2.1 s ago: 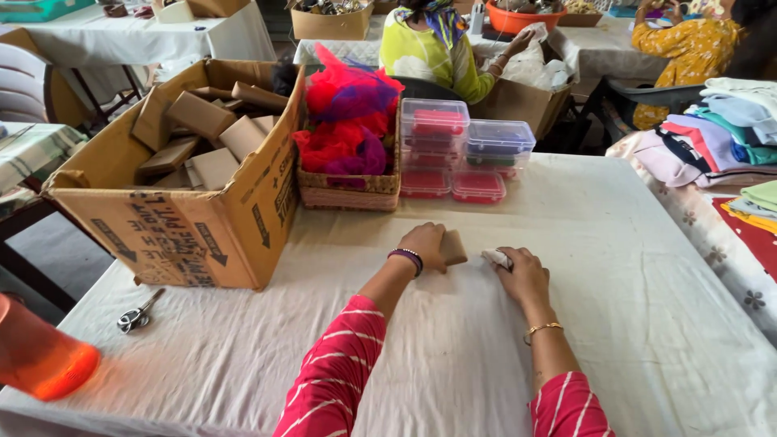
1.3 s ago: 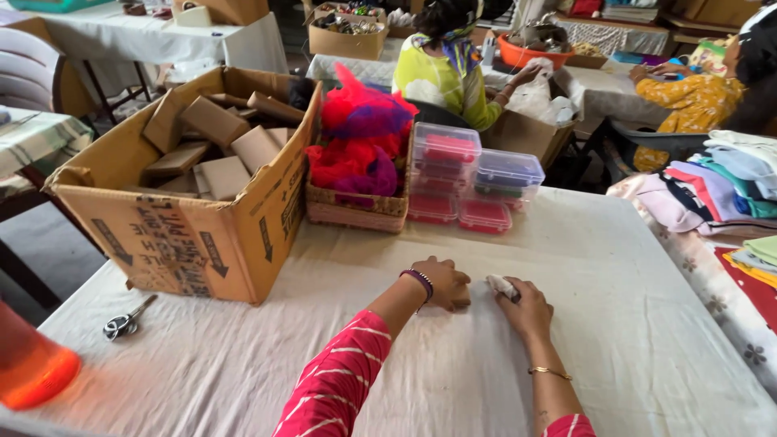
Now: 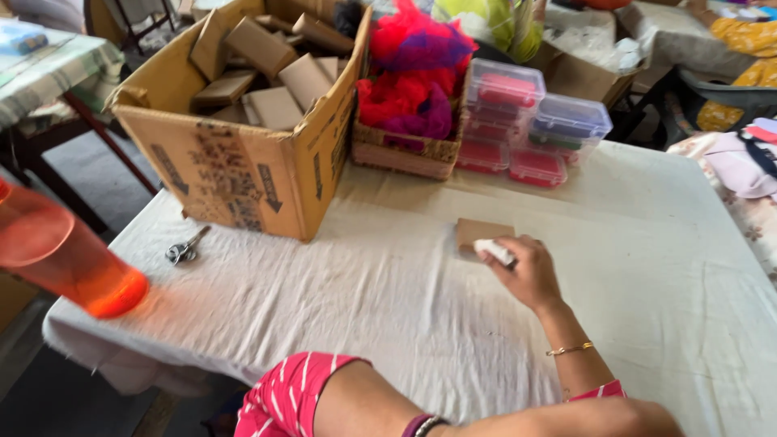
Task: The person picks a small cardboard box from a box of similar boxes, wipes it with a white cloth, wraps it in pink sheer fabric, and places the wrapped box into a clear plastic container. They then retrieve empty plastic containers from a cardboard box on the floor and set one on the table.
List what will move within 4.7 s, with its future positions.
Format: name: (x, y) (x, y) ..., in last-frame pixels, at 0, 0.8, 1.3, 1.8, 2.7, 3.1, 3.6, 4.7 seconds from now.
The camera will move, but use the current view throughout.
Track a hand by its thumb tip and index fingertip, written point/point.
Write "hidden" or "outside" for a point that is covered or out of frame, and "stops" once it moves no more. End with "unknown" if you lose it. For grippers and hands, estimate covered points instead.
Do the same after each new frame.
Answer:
small brown cardboard box: (483, 238) (483, 238) (483, 238) (483, 238) (483, 238) (483, 238) (478, 233) (558, 233)
white wiping cloth: (494, 251) (423, 297) (358, 189) stops
pink sheer fabric: (425, 121) (427, 108) (453, 195) (532, 225) (484, 235) (438, 225) (425, 223) (464, 244)
left hand: outside/(668, 431) (452, 130)/(441, 117) (498, 240)/(516, 213) (360, 224)/(383, 203) (457, 198)/(458, 203) (378, 192)/(388, 172) (452, 286)/(447, 265) (491, 190)/(492, 190)
right hand: (484, 252)/(498, 245) (419, 312)/(413, 290) (457, 261)/(482, 212) (569, 217)/(561, 205) (511, 240)/(518, 212) (536, 231)/(526, 222) (484, 263)/(485, 217) (539, 246)/(560, 228)

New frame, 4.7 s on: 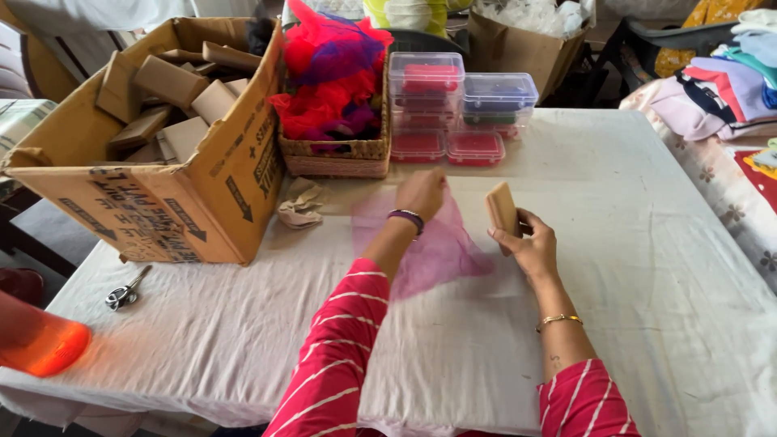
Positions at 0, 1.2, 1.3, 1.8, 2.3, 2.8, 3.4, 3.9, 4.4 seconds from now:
small brown cardboard box: (503, 214) (445, 247) (444, 248) (447, 247) (440, 245) (437, 250) (441, 255) (452, 258) (448, 255)
pink sheer fabric: (422, 239) (452, 228) (453, 228) (453, 230) (449, 228) (443, 230) (441, 233) (446, 241) (446, 241)
left hand: (440, 182)/(442, 181) (404, 280)/(405, 270) (405, 277)/(405, 272) (403, 260)/(402, 254) (415, 275)/(411, 246) (408, 265)/(404, 258) (434, 265)/(427, 228) (436, 297)/(439, 260) (436, 276)/(435, 229)
right hand: (491, 229)/(511, 208) (448, 275)/(453, 231) (447, 277)/(451, 231) (490, 300)/(482, 252) (503, 267)/(506, 266) (510, 267)/(513, 270) (484, 244)/(481, 235) (540, 230)/(555, 213) (464, 285)/(467, 231)

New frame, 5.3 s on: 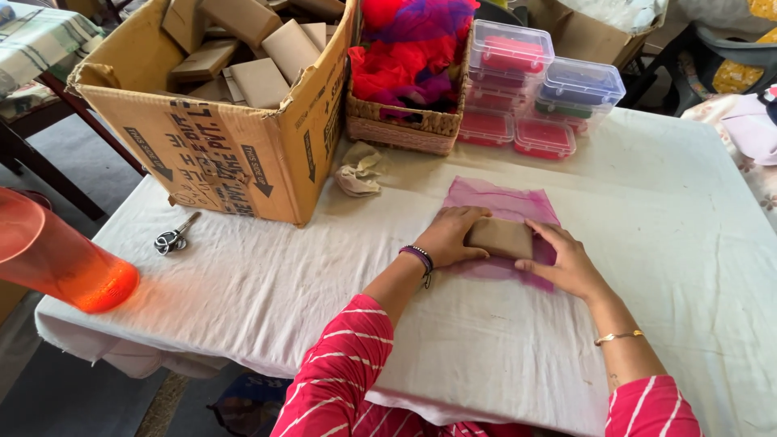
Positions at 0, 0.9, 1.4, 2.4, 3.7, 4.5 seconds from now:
small brown cardboard box: (499, 238) (499, 237) (499, 237) (504, 240) (509, 254) (555, 258)
pink sheer fabric: (501, 223) (506, 222) (500, 228) (508, 223) (511, 232) (516, 229)
left hand: (486, 256)/(489, 212) (473, 241)/(473, 234) (472, 229)/(470, 220) (489, 226)/(489, 221) (487, 234)/(483, 229) (500, 261)/(506, 243)
right hand: (516, 267)/(526, 219) (535, 294)/(529, 254) (534, 282)/(536, 247) (511, 270)/(514, 248) (517, 278)/(525, 245) (532, 270)/(532, 236)

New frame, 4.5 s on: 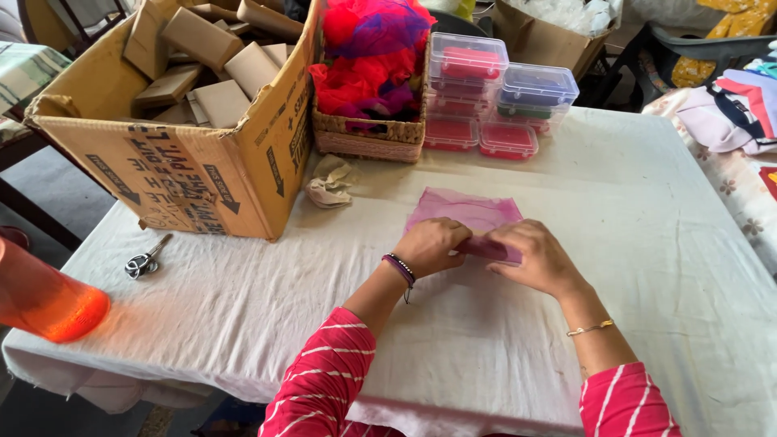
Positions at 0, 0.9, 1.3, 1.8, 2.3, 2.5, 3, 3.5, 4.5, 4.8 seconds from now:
small brown cardboard box: (483, 248) (484, 241) (491, 239) (517, 229) (517, 229) (517, 229) (517, 229) (517, 229) (486, 228) (496, 235)
pink sheer fabric: (471, 227) (472, 242) (471, 242) (470, 241) (479, 238) (480, 238) (454, 233) (462, 238) (468, 235) (472, 238)
left hand: (461, 258)/(466, 241) (460, 231)/(443, 233) (455, 233)/(426, 222) (432, 222)/(430, 216) (432, 219)/(420, 208) (430, 230)/(431, 209) (394, 218)/(400, 210) (433, 221)/(432, 189) (443, 232)/(422, 204) (453, 235)/(447, 206)
right hand: (490, 265)/(488, 232) (498, 228)/(495, 227) (500, 229)/(496, 226) (530, 221)/(528, 217) (547, 228)/(545, 212) (541, 234)/(529, 218) (548, 233)/(541, 230) (504, 240)/(512, 234) (512, 227)/(519, 224) (493, 227)/(501, 220)

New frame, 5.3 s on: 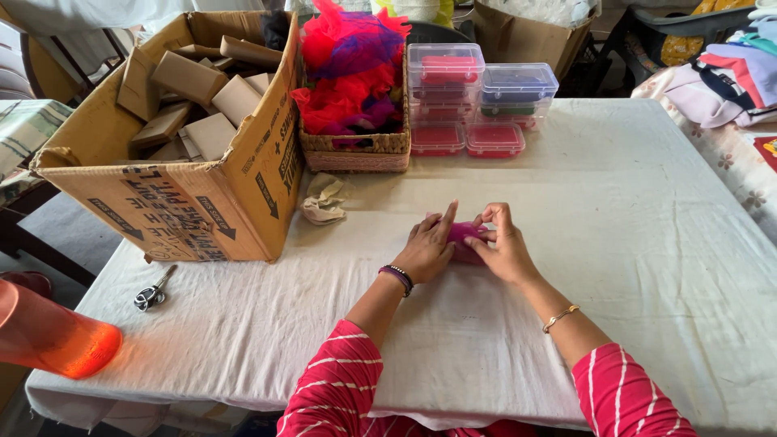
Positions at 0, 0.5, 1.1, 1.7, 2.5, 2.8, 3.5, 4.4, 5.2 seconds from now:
small brown cardboard box: (464, 242) (463, 239) (459, 241) (461, 223) (482, 232) (484, 234) (476, 212) (371, 214) (396, 225)
pink sheer fabric: (465, 239) (464, 236) (465, 233) (469, 219) (492, 225) (493, 226) (482, 217) (373, 216) (356, 222)
left hand: (453, 246)/(452, 202) (448, 247)/(451, 206) (416, 205)/(418, 198) (457, 249)/(466, 219) (470, 247)/(489, 230) (472, 253)/(489, 234) (471, 224)/(470, 214) (356, 200)/(354, 202) (338, 217)/(334, 208)
right hand: (470, 238)/(485, 214) (444, 267)/(450, 238) (445, 269)/(433, 244) (474, 241)/(477, 216) (504, 221)/(518, 203) (504, 220)/(503, 206) (499, 226)/(493, 210) (489, 219)/(489, 199) outside

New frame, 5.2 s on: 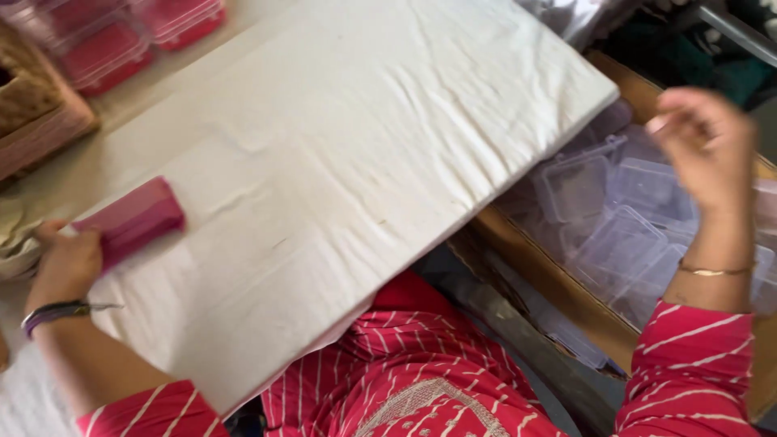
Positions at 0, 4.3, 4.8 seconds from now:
small brown cardboard box: (131, 223) hidden (39, 282)
pink sheer fabric: (131, 223) hidden (39, 282)
clear plastic container with hinged lid: hidden (710, 183) (148, 134)
right hand: (646, 127)/(660, 111) (732, 180)/(735, 171) (245, 242)/(211, 253)

